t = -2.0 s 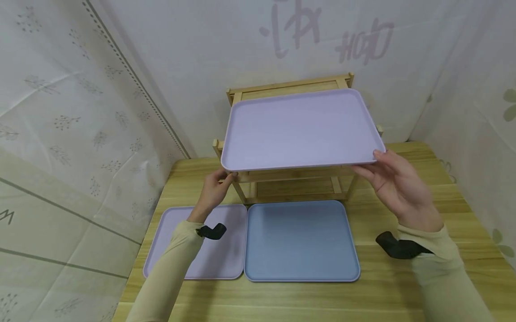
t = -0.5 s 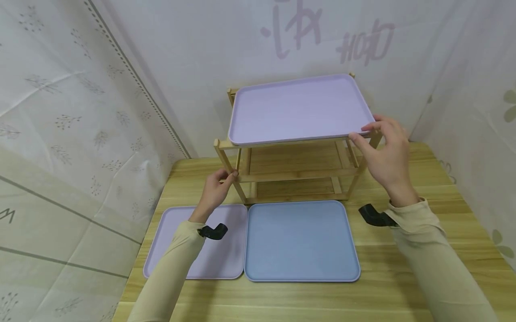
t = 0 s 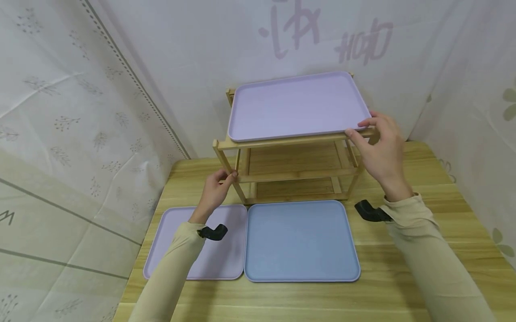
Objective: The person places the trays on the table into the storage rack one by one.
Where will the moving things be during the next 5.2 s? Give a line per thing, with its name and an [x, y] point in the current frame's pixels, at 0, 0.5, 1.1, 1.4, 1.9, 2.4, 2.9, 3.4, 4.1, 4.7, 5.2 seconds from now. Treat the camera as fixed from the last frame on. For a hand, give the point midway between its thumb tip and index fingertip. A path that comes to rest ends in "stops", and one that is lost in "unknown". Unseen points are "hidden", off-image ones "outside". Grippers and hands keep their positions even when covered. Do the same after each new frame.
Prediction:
right hand: [349, 129] [359, 122] [389, 134] [381, 157] [354, 202] [342, 226] [344, 231] [345, 229] [342, 230] [344, 232] [344, 235]

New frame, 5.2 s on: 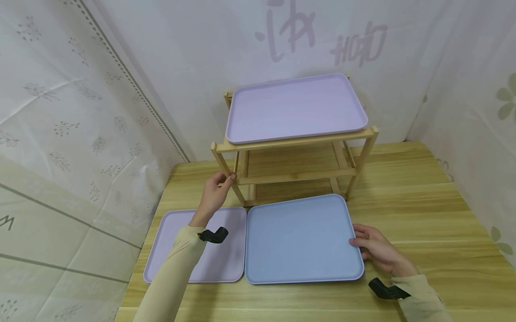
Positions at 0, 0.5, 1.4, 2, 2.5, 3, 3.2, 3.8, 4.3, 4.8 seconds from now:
blue tray: [302, 240] [303, 238] [307, 241] [308, 233] [308, 218] [301, 207] [300, 201] [299, 188] [299, 185] [299, 180]
right hand: [343, 235] [346, 234] [355, 233] [361, 227] [362, 218] [354, 208] [352, 202] [349, 186] [350, 178] [350, 174]

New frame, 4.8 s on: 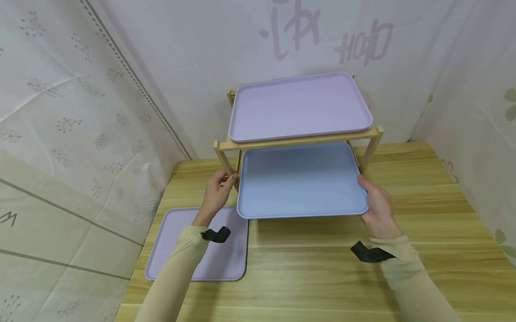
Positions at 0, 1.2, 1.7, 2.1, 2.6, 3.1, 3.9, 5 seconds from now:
blue tray: [302, 180] [299, 178] [299, 173] [298, 168] [297, 162] [297, 158] stops
left hand: [230, 176] [230, 175] [230, 175] [230, 175] [230, 175] [230, 175] [229, 175] [209, 194]
right hand: [353, 174] [338, 218] [337, 207] [333, 197] [331, 185] [327, 176] [328, 168] [358, 168]

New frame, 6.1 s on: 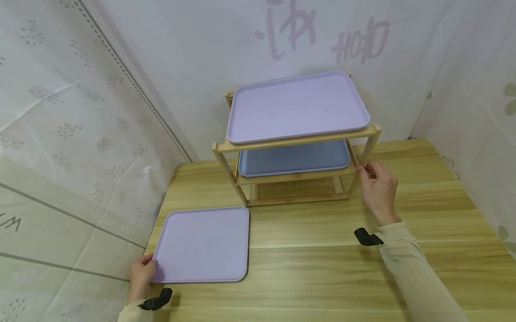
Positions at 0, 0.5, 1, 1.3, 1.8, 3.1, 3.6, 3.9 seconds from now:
small purple tray: [202, 244] [203, 245] [211, 247] [228, 249] [257, 246] [298, 230] [299, 222] [299, 216]
left hand: [145, 260] [144, 255] [159, 255] [175, 257] [202, 253] [243, 238] [245, 231] [246, 226]

